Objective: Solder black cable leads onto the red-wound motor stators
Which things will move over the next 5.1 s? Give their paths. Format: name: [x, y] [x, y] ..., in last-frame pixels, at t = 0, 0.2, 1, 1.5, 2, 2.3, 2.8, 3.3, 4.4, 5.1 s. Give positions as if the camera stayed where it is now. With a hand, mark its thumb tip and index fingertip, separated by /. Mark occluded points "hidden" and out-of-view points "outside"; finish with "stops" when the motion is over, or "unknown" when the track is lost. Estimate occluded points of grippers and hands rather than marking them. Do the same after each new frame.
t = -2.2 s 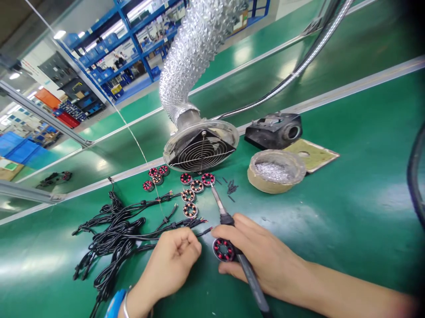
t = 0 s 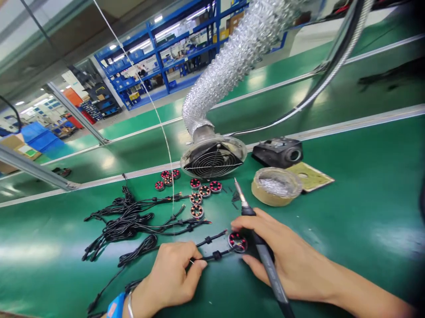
soldering iron: [262, 247] [261, 254] [259, 243] [253, 239] [255, 238] [252, 239] [254, 240] [253, 240] [298, 243] [291, 256]
red-wound motor stator: [237, 241] [234, 241] [226, 236] [225, 232] [226, 235] [224, 234] [226, 233] hidden [236, 232] [236, 232]
black cable with leads: [206, 259] [208, 259] [220, 243] [167, 255] [167, 253] [168, 251] [167, 250] [166, 246] [169, 243] [170, 242]
thin silver solder wire: [164, 133] [160, 135] [157, 130] [161, 132] [161, 132] [157, 135] [163, 136] [157, 138] [158, 141] [158, 144]
left hand: [201, 261]/[199, 266] [200, 262]/[199, 264] [223, 237]/[220, 261] [220, 235]/[220, 252] [221, 233]/[220, 254] [214, 228]/[215, 248] [221, 231]/[217, 246] [221, 241]/[219, 249] [219, 229]/[217, 239] [218, 230]/[218, 240]
right hand: [250, 248]/[233, 228] [245, 248]/[238, 245] [236, 243]/[234, 232] [230, 239]/[230, 230] [232, 239]/[231, 229] [231, 242]/[230, 230] [234, 242]/[230, 230] [235, 231]/[226, 224] [263, 235]/[252, 231] [267, 250]/[246, 239]

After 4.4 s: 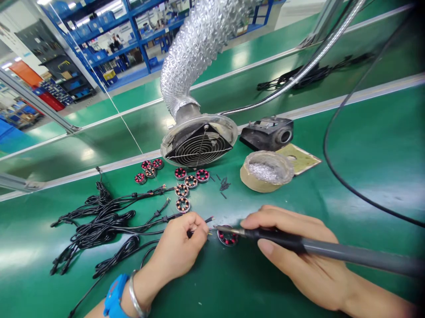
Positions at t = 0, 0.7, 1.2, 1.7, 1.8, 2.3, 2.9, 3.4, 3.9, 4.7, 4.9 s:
soldering iron: [299, 244] [293, 264] [301, 268] [250, 252] [248, 253] [249, 257] [248, 241] [303, 259] [301, 263] [295, 254] [257, 256]
red-wound motor stator: [227, 237] [227, 237] [227, 237] hidden hidden hidden [224, 229] [226, 230] [226, 230] [226, 230] hidden
thin silver solder wire: [126, 125] [127, 130] [128, 132] [124, 131] [126, 131] [120, 134] [123, 134] stops
left hand: [206, 226]/[204, 237] [205, 227]/[205, 238] [206, 225]/[204, 238] [210, 231]/[206, 247] [211, 233]/[206, 247] [211, 233]/[208, 247] [208, 227]/[205, 238] [209, 226]/[205, 238] [207, 225]/[204, 238] [209, 225]/[205, 239] [208, 225]/[206, 243]
right hand: [257, 235]/[245, 232] [261, 254]/[240, 246] [270, 256]/[249, 247] [225, 234]/[210, 233] [224, 237]/[211, 240] [227, 241]/[209, 241] [225, 229]/[212, 222] [261, 246]/[239, 232] [270, 256]/[248, 250] [256, 236]/[240, 221] [232, 233]/[217, 235]

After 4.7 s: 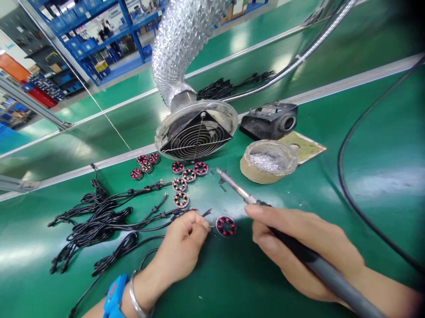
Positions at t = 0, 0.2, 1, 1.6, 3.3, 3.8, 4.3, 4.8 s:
soldering iron: [302, 254] [259, 253] [256, 248] [259, 239] [329, 265] [289, 234] [245, 234] [240, 241]
red-wound motor stator: [226, 227] hidden hidden [223, 224] [225, 225] [225, 225] [215, 226] [222, 237]
thin silver solder wire: [116, 129] [114, 129] [114, 130] [113, 131] [115, 131] [109, 128] [115, 113] [154, 114]
left hand: [208, 221]/[204, 235] [207, 221]/[204, 239] [216, 224]/[208, 242] [212, 223]/[204, 239] [214, 223]/[206, 240] [211, 220]/[207, 235] [209, 229]/[208, 239] [210, 245]/[214, 249]
right hand: [258, 233]/[241, 219] [232, 229]/[216, 232] [226, 232]/[216, 230] [229, 228]/[217, 218] [295, 248]/[271, 237] [251, 215]/[243, 215] [225, 224]/[217, 228] [221, 231]/[209, 235]

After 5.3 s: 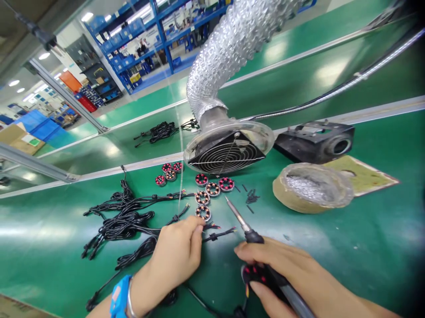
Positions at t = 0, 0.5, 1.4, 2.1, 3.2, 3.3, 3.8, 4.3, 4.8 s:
soldering iron: [274, 272] [292, 264] [271, 266] [278, 275] [279, 277] [280, 277] [280, 277] [280, 275] [286, 267]
red-wound motor stator: [256, 276] [274, 316] stops
red and copper-wound motor stator: [203, 213] [208, 214] [242, 254] [248, 258] [248, 256] [248, 257] [248, 257] [248, 258] [256, 254]
black cable with leads: [199, 299] outside stops
thin silver solder wire: [181, 133] [180, 128] [148, 131] [144, 135] [146, 140] [148, 137] [150, 140] [149, 130] [159, 134]
left hand: [197, 230]/[207, 227] [208, 221]/[210, 218] [221, 240]/[215, 255] [233, 254]/[225, 261] [245, 257]/[230, 262] [239, 251]/[228, 258] [236, 238]/[225, 251] [246, 256]/[231, 263] [225, 249]/[223, 250]
right hand: [264, 270]/[243, 258] [265, 252]/[251, 240] [259, 264]/[239, 249] [260, 266]/[240, 248] [263, 268]/[241, 247] [264, 268]/[241, 247] [267, 270]/[241, 246] [268, 271]/[243, 251] [270, 265]/[246, 245]

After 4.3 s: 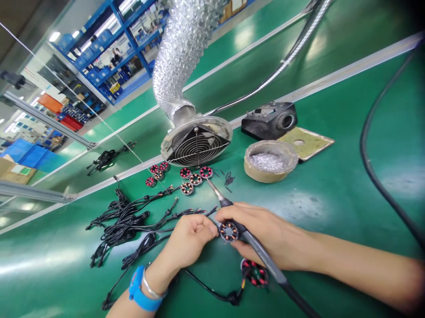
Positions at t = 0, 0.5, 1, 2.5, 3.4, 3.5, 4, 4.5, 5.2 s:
soldering iron: [248, 237] [248, 229] [252, 231] [240, 251] [255, 231] [276, 223] [300, 219] [298, 218] [290, 230]
red and copper-wound motor stator: [228, 231] [234, 226] [227, 229] hidden [232, 224] [236, 221] stops
thin silver solder wire: [123, 142] [136, 143] [144, 131] [137, 139] [123, 140] [129, 141] [139, 142] [141, 147] [144, 149]
left hand: [220, 229]/[212, 238] [208, 229]/[208, 231] [211, 234]/[213, 235] [215, 228]/[218, 237] [219, 222]/[216, 231] [218, 222]/[217, 229] [214, 214]/[215, 219] [217, 213]/[215, 220] [218, 211]/[217, 220]
right hand: [242, 237]/[218, 225] [241, 231]/[218, 220] [229, 227]/[221, 221] [221, 238]/[207, 235] [230, 215]/[213, 211] [239, 210]/[220, 197] [261, 212]/[252, 212] [260, 212]/[251, 209] [260, 223]/[244, 217]

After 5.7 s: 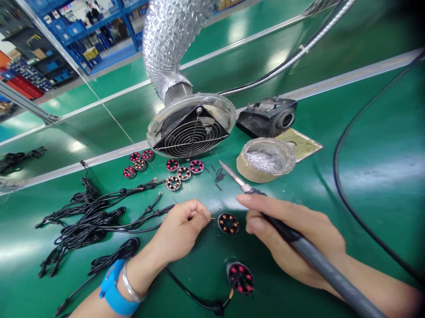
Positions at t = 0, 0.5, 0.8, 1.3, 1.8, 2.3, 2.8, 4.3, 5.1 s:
soldering iron: [296, 240] [260, 238] [261, 241] [254, 243] [250, 233] [258, 235] [330, 257] [337, 275] [268, 251]
thin silver solder wire: [122, 126] [121, 120] [113, 123] [107, 127] [108, 128] [102, 126] [104, 127] stops
left hand: [213, 211]/[206, 224] [214, 220]/[210, 234] [213, 221]/[211, 234] [216, 217]/[209, 232] [209, 220]/[207, 230] [209, 220]/[206, 229] [208, 223]/[207, 231] [210, 221]/[207, 231] [212, 218]/[207, 236]
right hand: [248, 217]/[234, 208] [226, 218]/[214, 220] [229, 220]/[216, 224] [226, 223]/[211, 222] [228, 222]/[214, 216] [230, 218]/[215, 213] [281, 248]/[258, 239] [284, 255]/[261, 248] [233, 227]/[219, 229]

